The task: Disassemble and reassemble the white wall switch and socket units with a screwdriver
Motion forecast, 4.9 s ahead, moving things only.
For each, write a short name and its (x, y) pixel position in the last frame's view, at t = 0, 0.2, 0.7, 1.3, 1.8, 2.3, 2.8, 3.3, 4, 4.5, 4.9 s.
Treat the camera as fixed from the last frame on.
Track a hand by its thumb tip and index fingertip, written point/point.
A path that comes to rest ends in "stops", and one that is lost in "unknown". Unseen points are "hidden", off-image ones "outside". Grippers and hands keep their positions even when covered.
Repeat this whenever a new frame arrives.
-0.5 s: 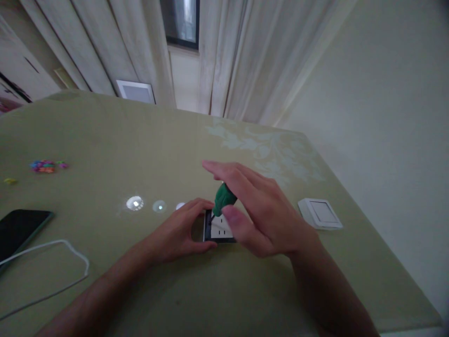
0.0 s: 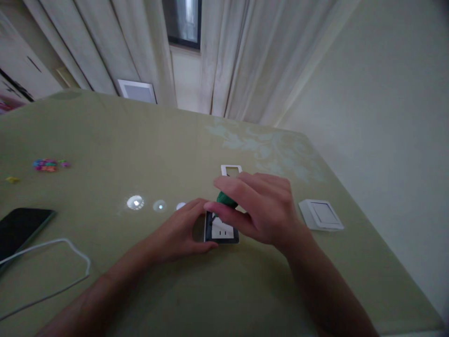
green-handled screwdriver: (224, 200) (215, 202) (226, 201) (222, 200) (221, 191) (219, 197) (265, 173) (275, 192) (279, 198) (276, 199) (275, 200)
white wall socket with dark rim: (222, 227) (222, 227) (222, 227) (223, 226) (222, 225) (222, 226) (223, 233) (237, 239) stops
left hand: (216, 243)/(219, 215) (216, 242)/(218, 216) (216, 242)/(218, 213) (217, 243)/(218, 213) (216, 243)/(217, 213) (214, 241)/(217, 213) (220, 251)/(226, 212) (233, 183)/(230, 183) (234, 176)/(233, 176) (246, 233)/(242, 234) (246, 232)/(250, 236)
right hand: (214, 205)/(207, 184) (218, 208)/(197, 186) (214, 212)/(208, 194) (223, 198)/(202, 175) (218, 199)/(203, 159) (219, 205)/(202, 187) (272, 174)/(292, 171) (279, 192)/(269, 187) (279, 198)/(278, 188) (275, 198)/(276, 190) (274, 199)/(274, 191)

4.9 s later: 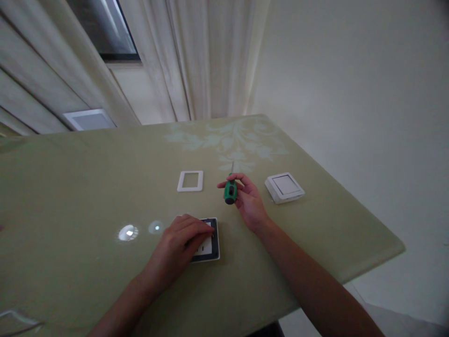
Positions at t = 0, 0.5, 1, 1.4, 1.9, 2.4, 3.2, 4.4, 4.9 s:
green-handled screwdriver: (231, 189) (230, 190) (230, 189) (230, 189) (236, 185) (188, 181) (191, 180) (183, 204) (180, 204)
white wall socket with dark rim: (202, 240) (202, 240) (202, 240) (203, 241) (192, 234) (192, 227) stops
left hand: (207, 230)/(213, 233) (210, 239)/(218, 238) (210, 237)/(218, 239) (214, 240)/(216, 241) (202, 249)/(203, 213) (201, 241)/(197, 211) (201, 241)/(198, 210) (200, 238)/(198, 221) (199, 240)/(198, 214)
right hand: (228, 189)/(230, 180) (228, 188)/(230, 180) (228, 189)/(229, 181) (227, 189)/(229, 181) (221, 188)/(228, 187) (175, 182)/(174, 166) (178, 181)/(174, 158) (152, 210)/(163, 202) (168, 201)/(154, 187)

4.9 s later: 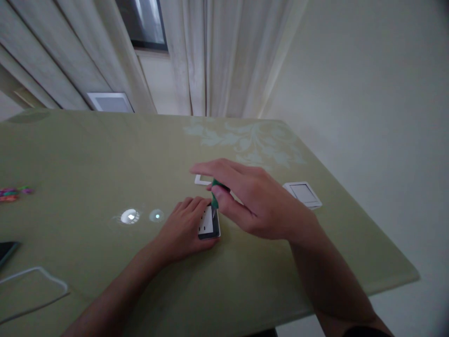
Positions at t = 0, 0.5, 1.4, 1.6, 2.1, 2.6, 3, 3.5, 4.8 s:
green-handled screwdriver: (216, 196) (216, 192) (223, 194) (223, 194) (230, 197) (217, 191) (217, 191) (223, 205) (246, 182)
left hand: (212, 234)/(213, 209) (212, 234)/(212, 214) (221, 236)/(215, 211) (221, 236)/(215, 209) (222, 237)/(216, 208) (222, 236)/(217, 209) (222, 237)/(218, 208) (220, 234)/(218, 211) (214, 228)/(214, 196)
right hand: (207, 190)/(192, 175) (205, 197)/(189, 169) (212, 193)/(203, 177) (207, 198)/(207, 187) (213, 192)/(216, 184) (214, 190)/(197, 169) (215, 191)/(193, 162) (206, 204)/(213, 193) (253, 159)/(254, 162)

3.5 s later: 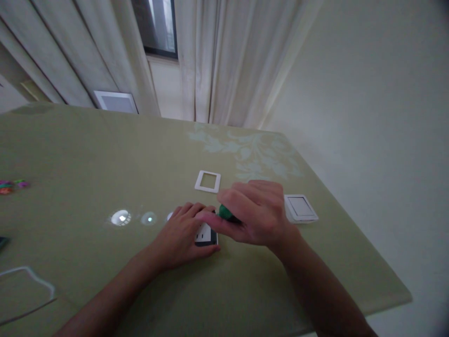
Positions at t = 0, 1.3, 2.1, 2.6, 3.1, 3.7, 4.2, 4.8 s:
green-handled screwdriver: (225, 213) (251, 193) (231, 196) (229, 197) (222, 195) (224, 207) (221, 199) (223, 194)
left hand: (216, 243)/(216, 219) (211, 235)/(213, 203) (214, 240)/(215, 206) (214, 240)/(215, 207) (215, 241)/(216, 210) stops
right hand: (209, 212)/(216, 201) (258, 171)/(259, 174) (231, 177)/(233, 182) (227, 180)/(230, 185) (218, 191)/(203, 173) (223, 191)/(208, 181) (214, 199)/(200, 176) (215, 195)/(208, 171)

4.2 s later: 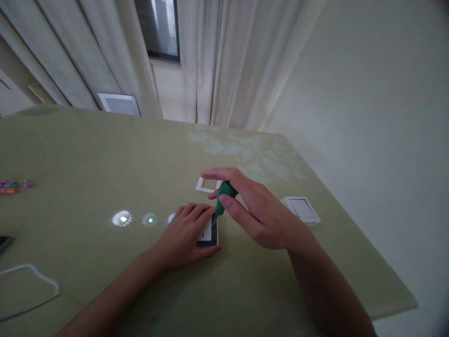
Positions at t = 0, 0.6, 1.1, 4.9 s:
green-handled screwdriver: (223, 199) (225, 195) (257, 178) (230, 193)
white wall socket with dark rim: (204, 230) (205, 231) (206, 229) (218, 233)
right hand: (216, 200)/(202, 177) (217, 196)/(210, 172) (253, 166)/(266, 167) (227, 201)/(215, 201)

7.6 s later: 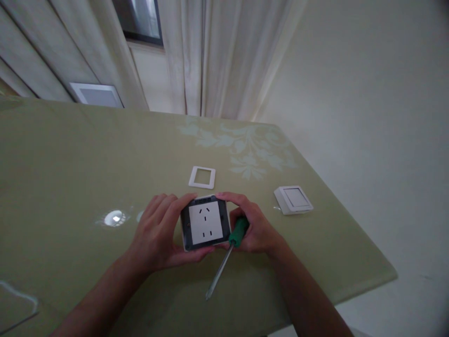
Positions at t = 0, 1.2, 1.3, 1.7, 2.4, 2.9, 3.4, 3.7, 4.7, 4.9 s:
green-handled screwdriver: (234, 240) (210, 249) (205, 254) (218, 230) (234, 202) (235, 202) (234, 202) (234, 202) (233, 187) (244, 176)
white wall socket with dark rim: (206, 223) (190, 234) (184, 242) (182, 251) (182, 251) (182, 251) (182, 251) (182, 251) (182, 249) (184, 245)
small metal screw: hidden (158, 194) (162, 197) (176, 211) (200, 233) hidden hidden hidden hidden hidden
left hand: (208, 240)/(198, 197) (160, 198)/(164, 186) (160, 192)/(161, 185) (185, 201)/(189, 201) (197, 229)/(198, 233) (194, 231)/(198, 235) (196, 237)/(197, 242) (197, 239)/(194, 245) (201, 233)/(202, 222) (200, 258)/(204, 219)
right hand: (215, 252)/(216, 196) (201, 260)/(195, 212) (196, 268)/(189, 219) (201, 250)/(199, 204) (215, 205)/(213, 198) (216, 204)/(214, 198) (216, 204)/(213, 199) (216, 204)/(213, 200) (238, 195)/(229, 176) (241, 178)/(257, 159)

